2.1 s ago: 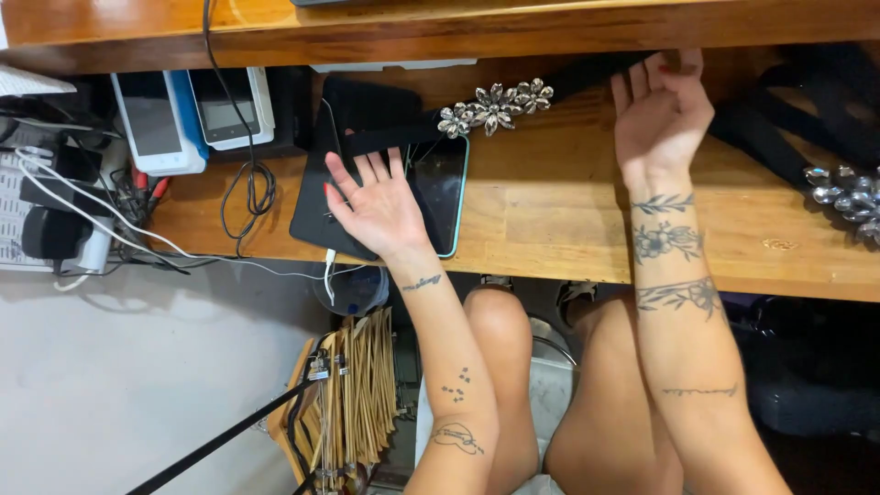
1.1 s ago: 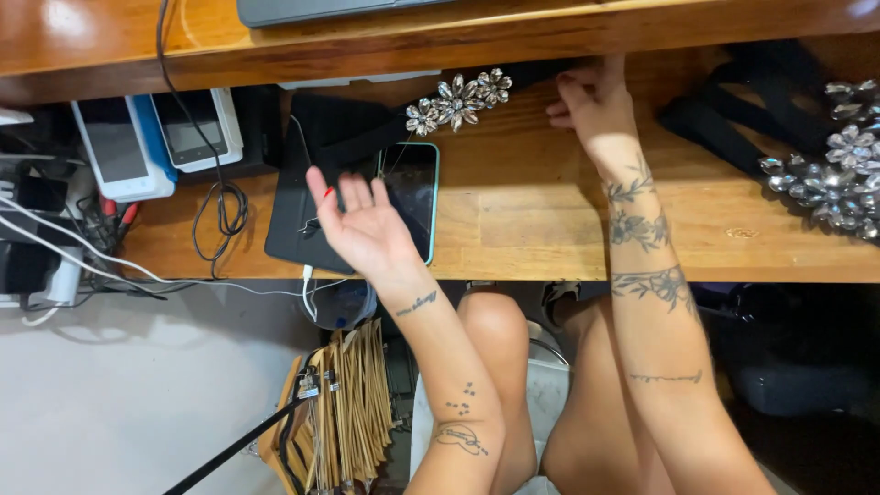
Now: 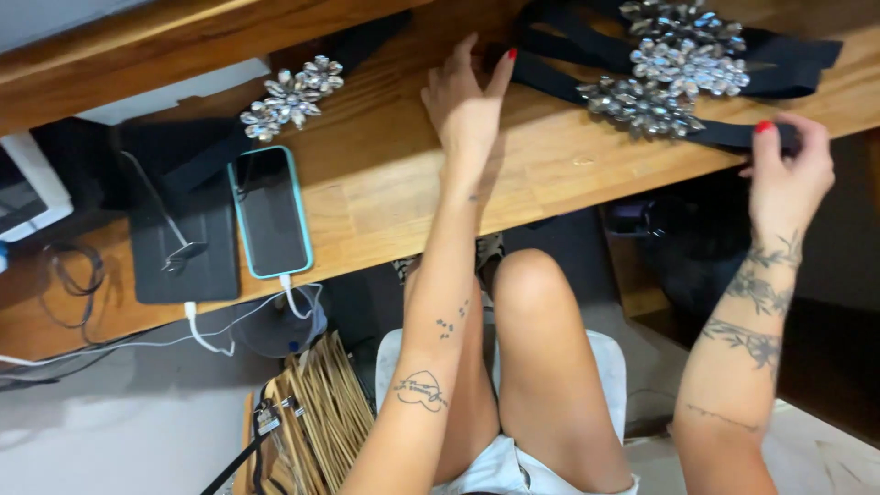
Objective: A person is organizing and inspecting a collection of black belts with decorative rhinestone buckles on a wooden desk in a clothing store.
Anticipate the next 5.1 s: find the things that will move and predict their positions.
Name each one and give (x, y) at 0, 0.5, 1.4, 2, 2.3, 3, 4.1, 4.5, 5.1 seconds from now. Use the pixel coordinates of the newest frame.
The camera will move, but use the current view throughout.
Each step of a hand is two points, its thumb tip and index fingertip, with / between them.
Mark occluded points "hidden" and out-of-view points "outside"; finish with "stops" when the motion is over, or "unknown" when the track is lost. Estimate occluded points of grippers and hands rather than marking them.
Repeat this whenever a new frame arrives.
black belt with smoky rhinestone buckle: (639, 107) (610, 138) (437, 183) (424, 182) (433, 176) (426, 174) (419, 176) stops
left hand: (509, 56)/(474, 35) (467, 120)/(465, 111) (430, 180)/(420, 160) (390, 149)/(391, 168) (379, 138)/(394, 163) (379, 147)/(384, 170) (383, 146)/(391, 162) (354, 137)/(374, 159) (375, 168)/(368, 184)
right hand: (767, 128)/(776, 117) (732, 152)/(735, 142) (451, 185)/(435, 161) (398, 159)/(382, 130) (372, 162)/(389, 137) (418, 125)/(397, 127) (395, 143)/(375, 128) (371, 174)/(353, 151) (369, 179)/(349, 157)

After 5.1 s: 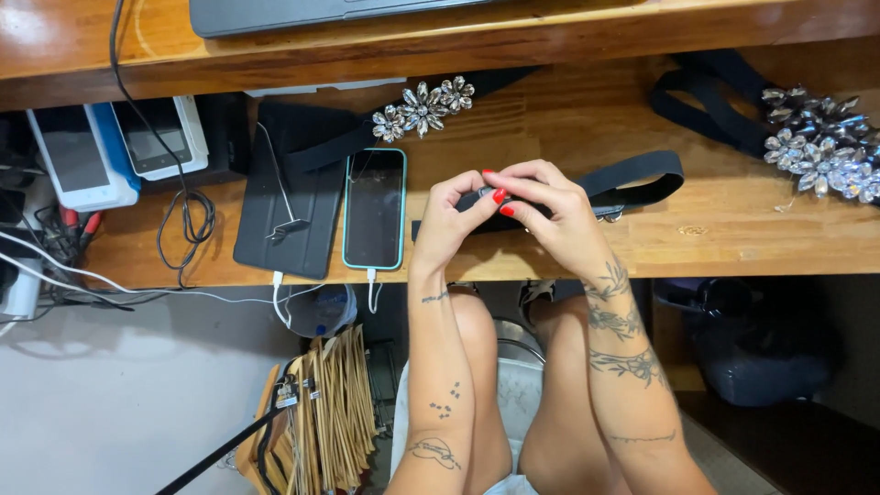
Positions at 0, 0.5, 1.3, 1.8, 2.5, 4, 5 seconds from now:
black belt with smoky rhinestone buckle: (553, 212) (553, 214) (555, 214) (554, 213) (555, 212) (496, 153) (450, 147)
left hand: (504, 193)/(491, 206) (496, 193)/(493, 190) (507, 189)/(497, 187) (512, 191)/(502, 189) (506, 185)/(501, 176) (328, 201)/(336, 167) (315, 203)/(324, 197)
right hand: (500, 203)/(489, 179) (504, 198)/(490, 175) (509, 182)/(500, 174) (511, 178)/(505, 177) (510, 176)/(512, 171) (709, 152)/(686, 137) (539, 145)/(554, 89)

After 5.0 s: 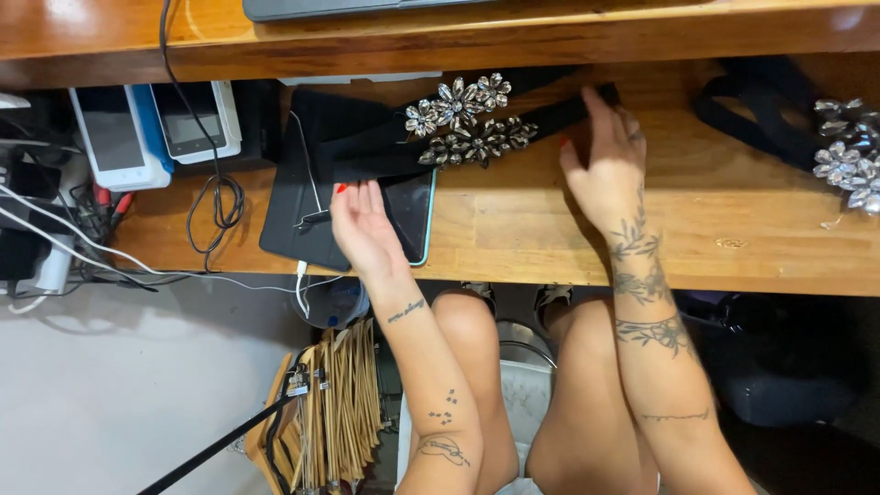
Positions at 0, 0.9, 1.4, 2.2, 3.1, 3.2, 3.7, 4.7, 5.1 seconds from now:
black belt with clear flower rhinestone buckle: (851, 172) outside (861, 194) (721, 224) (648, 222) (649, 221) (645, 224) (657, 220) (664, 218)
left hand: (340, 194)/(349, 188) (464, 174)/(473, 158) (532, 163)/(554, 156) (618, 192)/(606, 162) (616, 211)/(611, 193) (614, 215)/(612, 202) (579, 227)/(575, 236) (562, 191)/(555, 224) (556, 184)/(553, 219)
right hand: (569, 145)/(589, 88) (847, 158)/(859, 128) (820, 194)/(875, 170) (697, 225)/(702, 216) (627, 202)/(619, 187) (626, 199)/(617, 190) (614, 202)/(616, 181) (568, 203)/(541, 181) (585, 190)/(574, 161)

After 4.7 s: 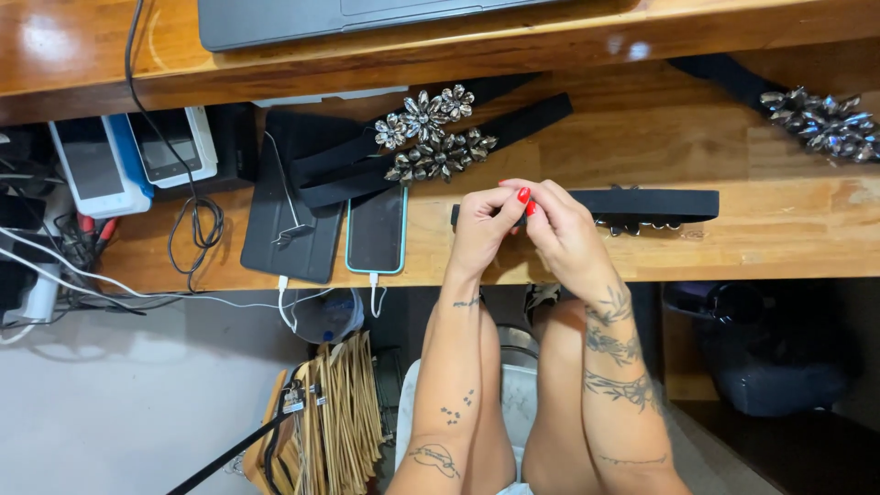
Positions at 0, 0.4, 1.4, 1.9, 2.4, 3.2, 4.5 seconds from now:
black belt with clear flower rhinestone buckle: (605, 213) (612, 212) (623, 210) (622, 209) (623, 211) (618, 210) (614, 210)
left hand: (527, 192)/(523, 224) (520, 186)/(520, 219) (539, 182)/(542, 177) (503, 178)/(503, 141) (500, 172)/(510, 151) (524, 186)/(530, 168) (521, 185)/(518, 177)
right hand: (529, 203)/(504, 183) (546, 189)/(535, 162) (582, 171)/(579, 143) (525, 188)/(519, 164) (518, 197)/(512, 174) (541, 181)/(535, 170) (527, 189)/(524, 177)

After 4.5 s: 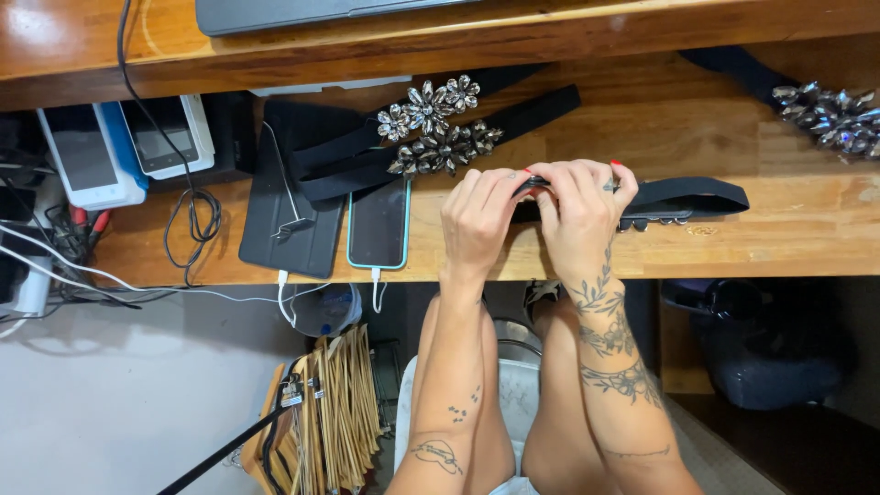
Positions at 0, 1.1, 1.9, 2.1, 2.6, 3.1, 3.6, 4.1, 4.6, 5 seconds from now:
black belt with clear flower rhinestone buckle: (626, 209) (684, 265) (503, 174) (497, 176) (494, 155) (506, 159) stops
black belt with dark iridescent rhinestone buckle: (832, 117) (832, 117) (832, 117) (832, 117) (832, 117) (832, 117) (832, 117) (832, 117) (816, 123) (658, 211)
left hand: (530, 183)/(527, 174) (373, 273)/(408, 230) (302, 220)/(301, 201) (301, 226)/(300, 204) (311, 205)/(309, 180) (284, 250)/(293, 227) (342, 211)/(328, 194) (642, 166)/(649, 150) (732, 62)/(719, 54) (554, 215)/(559, 217)
right hand: (535, 186)/(533, 174) (874, 231)/(872, 202) (620, 141)/(618, 122) (607, 138)/(603, 109) (568, 125)/(580, 85) (568, 136)/(561, 106) (661, 138)/(656, 127) outside outside (832, 216)/(837, 214)

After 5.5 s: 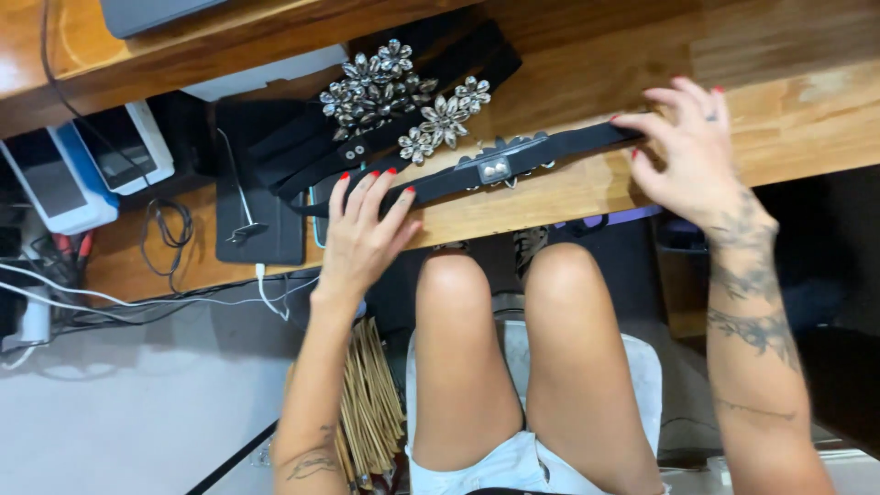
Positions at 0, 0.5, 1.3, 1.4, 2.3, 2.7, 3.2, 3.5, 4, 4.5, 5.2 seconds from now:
black belt with dark iridescent rhinestone buckle: (503, 164) (498, 165) (510, 159) (512, 158) (525, 156) (529, 156) (517, 159) (512, 158) (524, 154) stops
left hand: (417, 211)/(410, 192) (485, 191)/(471, 152) (446, 144)/(480, 154) (446, 146)/(478, 157) (459, 139)/(478, 164) (477, 136)/(484, 158) (469, 129)/(481, 129) (449, 129)/(475, 128) (487, 127)/(493, 117) (487, 126)/(492, 117) (491, 136)/(490, 125)
right hand: (638, 147)/(623, 120) (500, 179)/(493, 149) (440, 156)/(458, 137) (453, 144)/(467, 133) (532, 87)/(520, 82) (560, 83)/(553, 75) (478, 127)/(467, 109) (467, 144)/(460, 110) (522, 104)/(577, 91) (495, 118)/(492, 105) (504, 122)/(505, 103)

